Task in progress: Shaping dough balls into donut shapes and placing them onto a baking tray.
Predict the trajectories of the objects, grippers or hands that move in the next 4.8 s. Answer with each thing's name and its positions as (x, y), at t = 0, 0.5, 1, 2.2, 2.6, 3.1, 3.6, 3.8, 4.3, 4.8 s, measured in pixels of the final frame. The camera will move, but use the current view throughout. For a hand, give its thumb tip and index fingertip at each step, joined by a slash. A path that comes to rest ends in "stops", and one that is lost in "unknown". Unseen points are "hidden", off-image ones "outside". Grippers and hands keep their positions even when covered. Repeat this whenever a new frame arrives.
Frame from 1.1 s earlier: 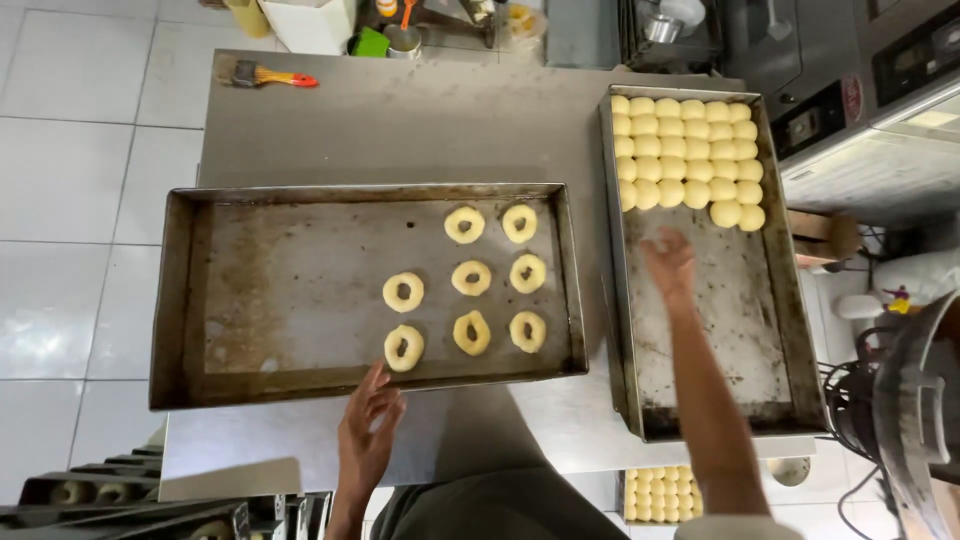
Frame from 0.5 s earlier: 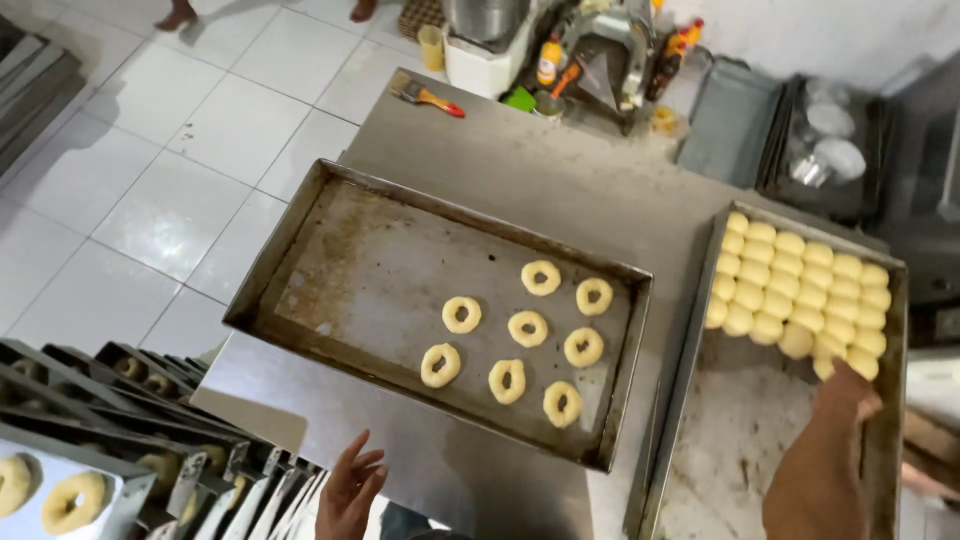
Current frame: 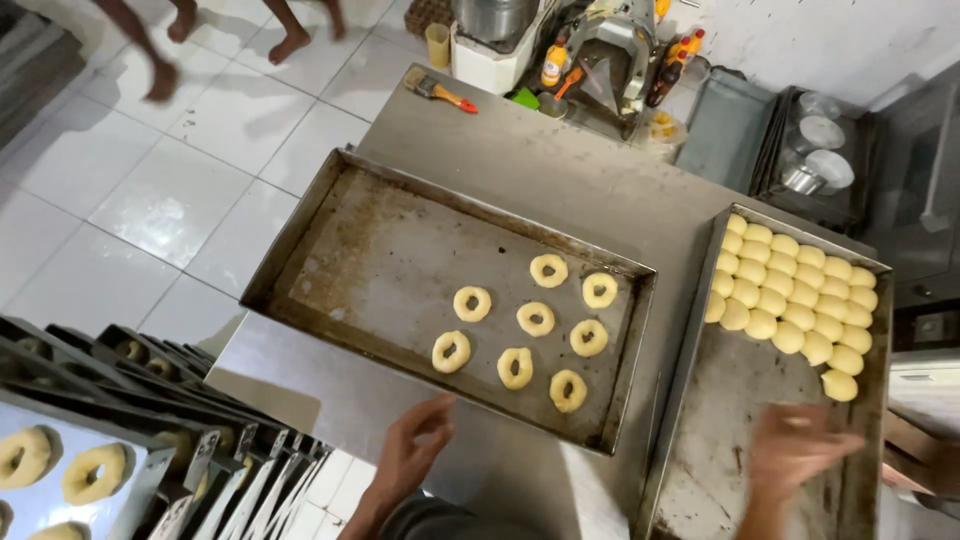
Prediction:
pale yellow dough piece: (798, 423) (474, 388) (452, 383) (434, 386) (428, 385) (419, 385) (431, 404) (430, 397) (444, 396) (444, 397)
left hand: (450, 428)/(448, 396) (473, 403)/(479, 366) (446, 394)/(446, 325) (429, 392)/(433, 373) (429, 400)/(437, 382) (417, 402)/(414, 360) (424, 410)/(424, 368) (426, 404)/(436, 367) (436, 401)/(433, 383) (441, 410)/(445, 372)
right hand: (806, 415)/(778, 415) (477, 409)/(500, 375) (467, 394)/(493, 357) (440, 390)/(442, 364) (448, 385)/(452, 351) (431, 392)/(428, 373) (438, 407)/(436, 393) (438, 410)/(443, 378) (449, 406)/(451, 389) (449, 403)/(452, 382)

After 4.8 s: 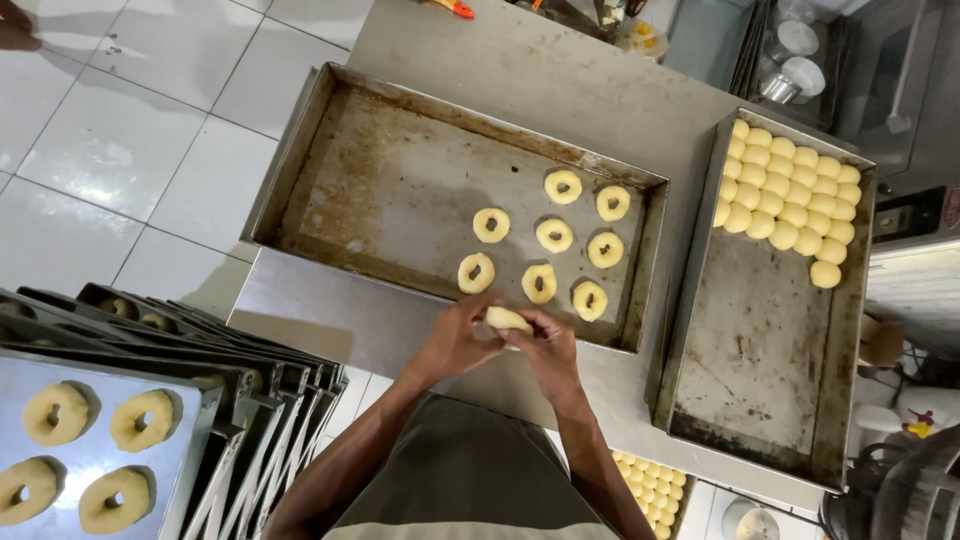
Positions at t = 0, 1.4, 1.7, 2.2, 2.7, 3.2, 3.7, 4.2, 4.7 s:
left hand: (507, 336)/(505, 301) (504, 337)/(496, 306) (501, 344)/(498, 330) (509, 344)/(508, 316) (514, 329)/(506, 319) (508, 325)/(506, 311) (515, 329)/(517, 310) (515, 343)/(512, 298) (514, 331)/(517, 286)
right hand: (507, 330)/(507, 312) (508, 340)/(510, 314) (507, 337)/(509, 307) (508, 338)/(505, 325) (526, 330)/(520, 321) (520, 325)/(522, 301) (530, 319)/(514, 305) (516, 329)/(520, 296) (518, 327)/(512, 299)

